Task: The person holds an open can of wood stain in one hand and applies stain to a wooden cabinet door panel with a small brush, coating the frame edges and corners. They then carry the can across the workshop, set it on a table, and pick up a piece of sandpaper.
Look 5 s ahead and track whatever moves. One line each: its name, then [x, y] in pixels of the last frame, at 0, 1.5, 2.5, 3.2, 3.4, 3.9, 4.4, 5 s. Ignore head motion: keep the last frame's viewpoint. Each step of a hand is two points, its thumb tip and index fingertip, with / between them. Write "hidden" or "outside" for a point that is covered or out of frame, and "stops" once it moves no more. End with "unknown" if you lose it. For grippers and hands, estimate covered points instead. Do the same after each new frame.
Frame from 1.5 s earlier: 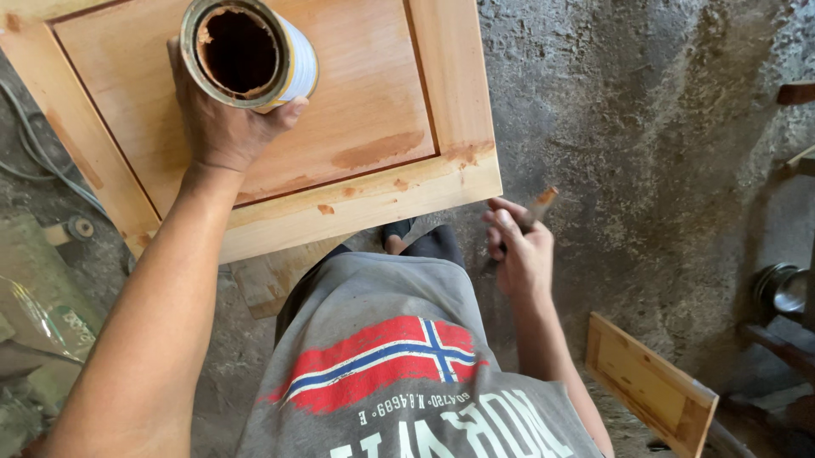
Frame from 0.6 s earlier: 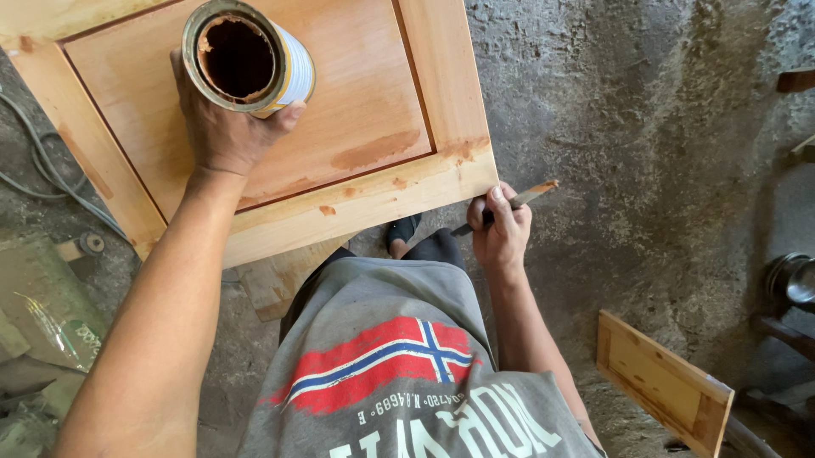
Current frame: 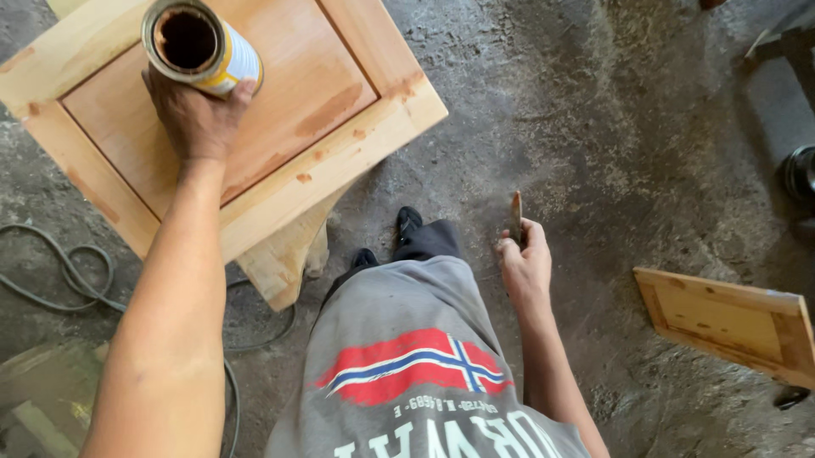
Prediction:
open can of wood stain with yellow and white label: [204, 50] [171, 81] [208, 77] [215, 73] [215, 73] [223, 74] [226, 67] [241, 48]
small knife-like stain applicator: [517, 223] [465, 156] [476, 139] [483, 124] [480, 134] [470, 139] [456, 131] [441, 51]
left hand: [255, 87]/[190, 38] [233, 93]/[166, 78] [262, 94]/[186, 72] [268, 88]/[196, 67] [270, 91]/[197, 67] [272, 89]/[198, 70] [277, 84]/[206, 64] [285, 65]/[220, 58]
right hand: [507, 238]/[509, 225] [475, 167]/[465, 151] [484, 147]/[458, 127] [491, 142]/[465, 123] [485, 149]/[461, 132] [478, 156]/[455, 135] [462, 153]/[440, 135] [451, 62]/[424, 52]

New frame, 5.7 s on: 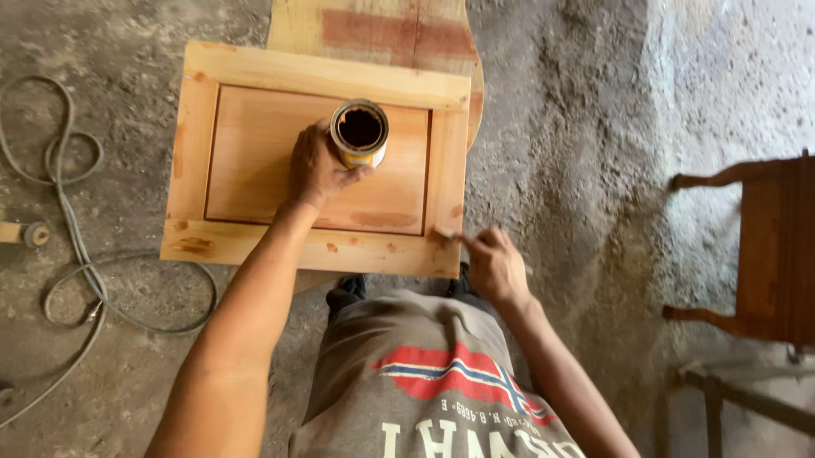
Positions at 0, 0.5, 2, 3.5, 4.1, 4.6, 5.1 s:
open can of wood stain with yellow and white label: [359, 132] [428, 199] [374, 174] [381, 166] stops
small knife-like stain applicator: [466, 242] [560, 232] [477, 133] [479, 127] [471, 101] [466, 108] [467, 115]
left hand: [375, 166]/[338, 122] [443, 212]/[406, 170] [406, 177]/[344, 168] [410, 175]/[349, 161] stops
right hand: [478, 242]/[463, 230] [578, 245]/[564, 229] [491, 136]/[475, 132] [479, 130]/[466, 130] [487, 103]/[471, 97] [477, 106]/[466, 105] [476, 107]/[462, 109]

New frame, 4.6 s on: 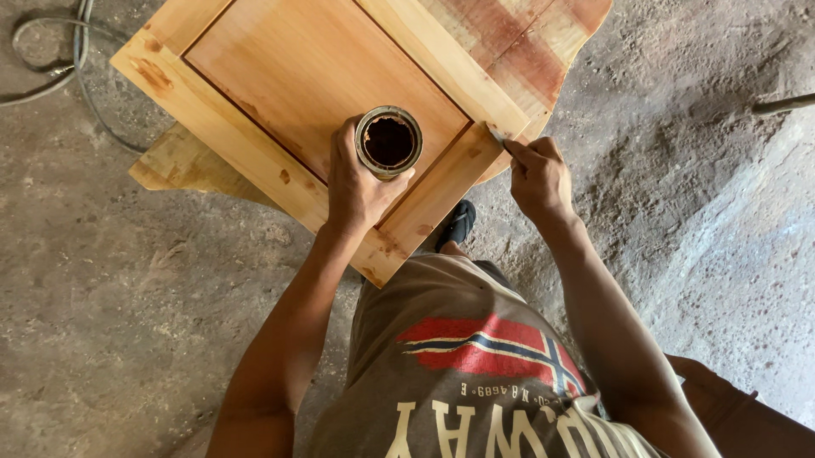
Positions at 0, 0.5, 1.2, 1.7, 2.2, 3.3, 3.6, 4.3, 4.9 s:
open can of wood stain with yellow and white label: [388, 142] [388, 142] [388, 141] [388, 141] [388, 140] [391, 139] [421, 154] [401, 133] [383, 138]
small knife-like stain applicator: [509, 149] [506, 156] [534, 146] [515, 155] [515, 168] [506, 166] [490, 167] [528, 158] [524, 155]
left hand: [410, 169]/[361, 115] [410, 168]/[362, 114] [410, 168]/[362, 113] [410, 167]/[362, 113] [410, 168]/[362, 112] [412, 169]/[365, 111] [424, 173]/[404, 122] [425, 161]/[372, 107] [413, 162]/[357, 113]
right hand: [520, 155]/[512, 145] [519, 154]/[506, 147] [541, 157]/[529, 143] [526, 164]/[517, 151] [527, 172]/[519, 161] [518, 168]/[508, 157] [526, 179]/[505, 163] [552, 168]/[546, 161] [533, 171]/[527, 153]

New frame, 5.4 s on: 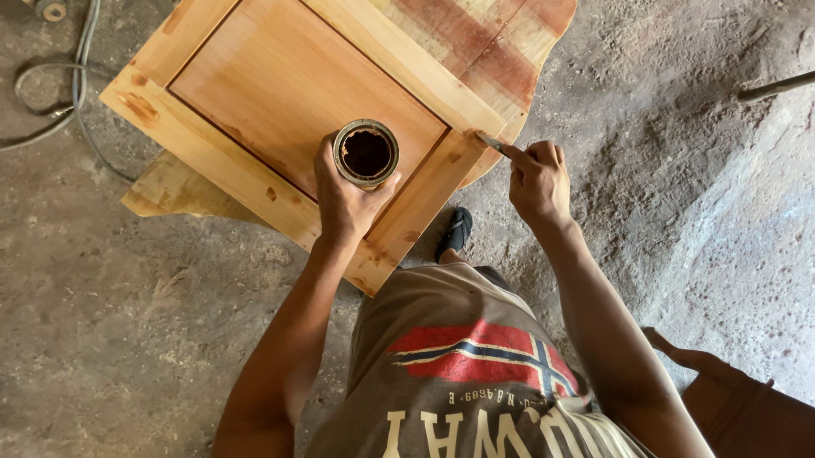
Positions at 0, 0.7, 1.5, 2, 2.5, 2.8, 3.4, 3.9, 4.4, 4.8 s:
small knife-like stain applicator: [506, 150] [523, 145] [502, 163] [495, 160] [496, 157] [456, 237] [490, 218] [447, 244] [457, 236] [483, 218]
right hand: [516, 165]/[503, 151] [533, 152]/[523, 137] [515, 173]/[505, 164] [507, 169]/[498, 160] [505, 166]/[498, 156] [472, 238]/[458, 229] [481, 222]/[470, 212] [459, 250]/[447, 241] [467, 249]/[457, 233] [493, 230]/[486, 216]

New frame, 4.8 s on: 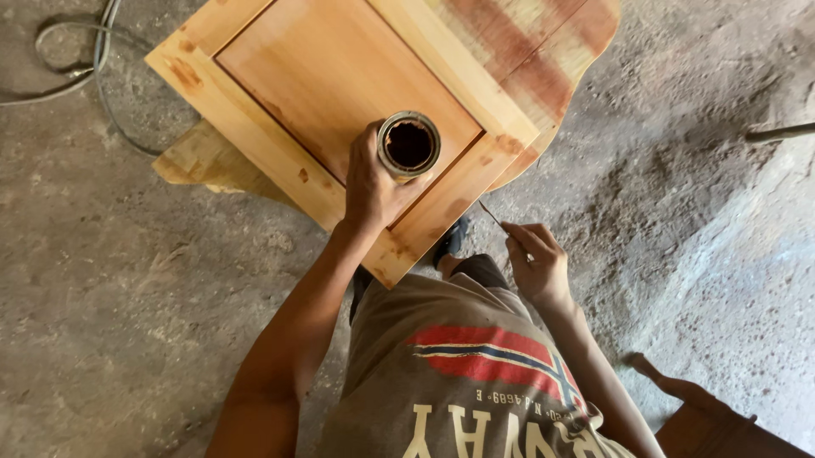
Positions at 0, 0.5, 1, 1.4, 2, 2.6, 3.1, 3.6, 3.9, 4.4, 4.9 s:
open can of wood stain with yellow and white label: [409, 145] [391, 153] [432, 188] [402, 300] outside outside outside outside outside outside outside
small knife-like stain applicator: [503, 226] [543, 163] [510, 113] [450, 127] outside outside outside outside outside outside outside
left hand: [430, 173]/[385, 120] [415, 176]/[374, 129] [449, 195]/[396, 180] [420, 287]/[369, 332] outside outside outside outside outside outside outside
right hand: [512, 239]/[506, 224] [557, 176]/[550, 157] [516, 113]/[507, 111] [447, 129]/[430, 136] outside outside outside outside outside outside outside

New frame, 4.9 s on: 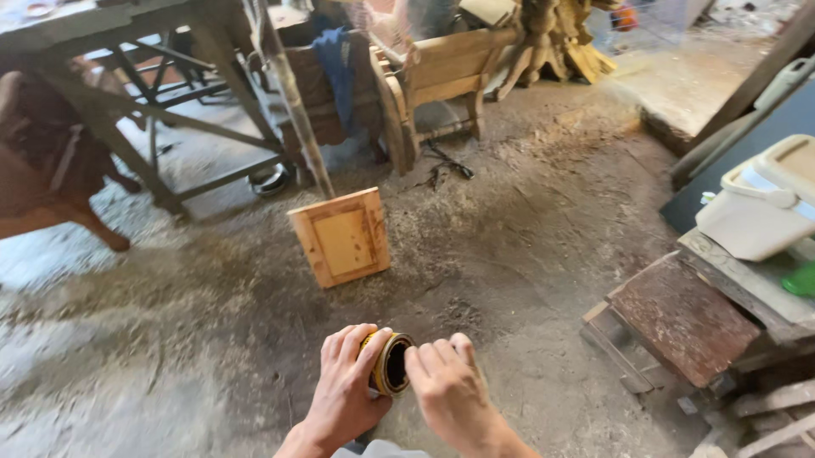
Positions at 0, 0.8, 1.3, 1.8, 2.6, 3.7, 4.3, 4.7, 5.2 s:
open can of wood stain with yellow and white label: [385, 361] outside outside outside outside outside outside outside outside
small knife-like stain applicator: [319, 385] outside outside outside outside outside outside outside outside
left hand: [383, 393]/[386, 332] outside outside outside outside outside outside outside outside
right hand: [418, 377]/[411, 354] outside outside outside outside outside outside outside outside

